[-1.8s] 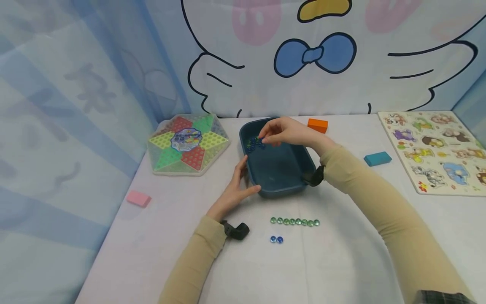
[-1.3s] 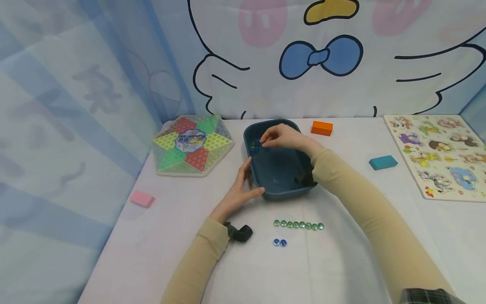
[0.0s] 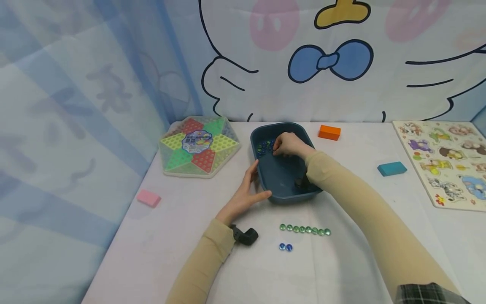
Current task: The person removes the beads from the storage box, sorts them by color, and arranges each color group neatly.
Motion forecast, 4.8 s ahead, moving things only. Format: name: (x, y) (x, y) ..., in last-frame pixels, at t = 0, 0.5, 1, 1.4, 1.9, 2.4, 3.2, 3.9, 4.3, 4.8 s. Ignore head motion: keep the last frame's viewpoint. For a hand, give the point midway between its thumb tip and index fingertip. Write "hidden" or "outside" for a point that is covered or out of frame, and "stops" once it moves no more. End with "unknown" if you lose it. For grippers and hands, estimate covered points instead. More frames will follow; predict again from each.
blue glass bead: (273, 151) (274, 144) (275, 146) (288, 162) (303, 192) (300, 234) (296, 245) stops
right hand: (276, 152) (276, 145) (277, 146) (290, 162) (305, 194) (303, 233) (298, 246) (295, 236) (286, 192) (273, 152)

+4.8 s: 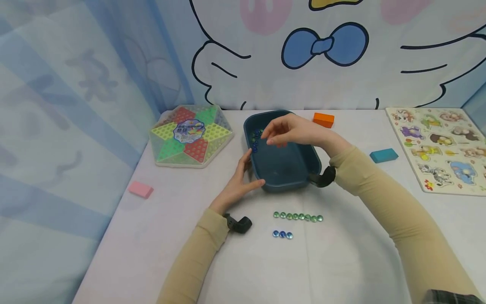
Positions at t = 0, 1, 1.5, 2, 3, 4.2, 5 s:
blue glass bead: hidden hidden hidden hidden (275, 152) (303, 215) (298, 234)
right hand: (266, 142) (260, 145) (258, 152) (258, 157) (276, 153) (303, 215) (299, 235)

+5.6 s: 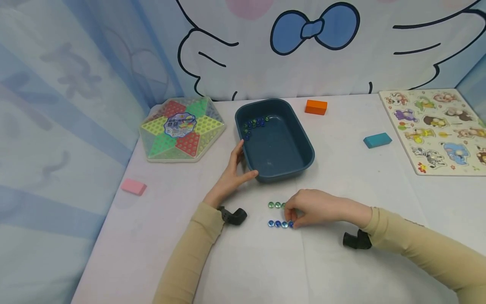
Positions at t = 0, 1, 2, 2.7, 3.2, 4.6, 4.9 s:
right hand: (292, 226) (273, 157) (249, 128) (251, 135) (249, 138) (259, 129) (267, 134)

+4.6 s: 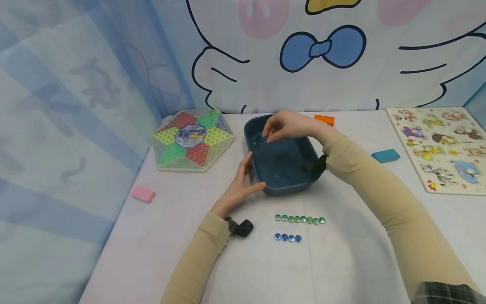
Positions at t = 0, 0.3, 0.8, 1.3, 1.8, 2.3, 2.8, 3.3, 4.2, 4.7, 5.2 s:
blue glass bead: (265, 139) (272, 144) (291, 166) (301, 199) (309, 226) (307, 234) (305, 236) stops
right hand: (267, 140) (275, 145) (292, 167) (303, 200) (310, 226) (307, 236) (306, 238) (306, 236) (283, 161) (272, 135) (265, 131)

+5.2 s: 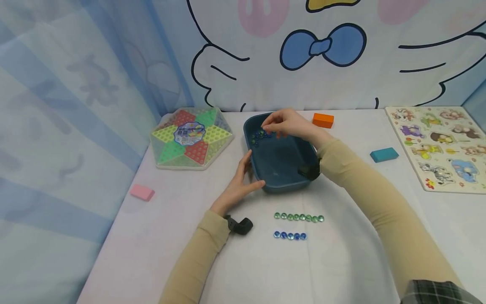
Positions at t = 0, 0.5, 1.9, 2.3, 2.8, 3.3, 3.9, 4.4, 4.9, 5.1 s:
blue glass bead: hidden hidden hidden (260, 140) (270, 149) (293, 171) (308, 210) (313, 233) stops
right hand: (265, 129) (260, 134) (258, 148) (262, 140) (272, 149) (294, 173) (308, 212) (313, 234) stops

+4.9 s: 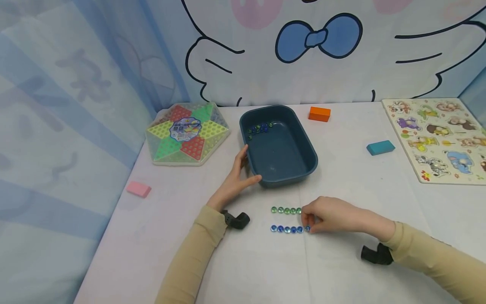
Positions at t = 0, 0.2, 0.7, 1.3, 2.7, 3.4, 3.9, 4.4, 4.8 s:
right hand: (308, 229) (308, 230) (308, 225) (289, 181) (254, 128) (252, 137) (251, 142) (255, 138) (260, 130)

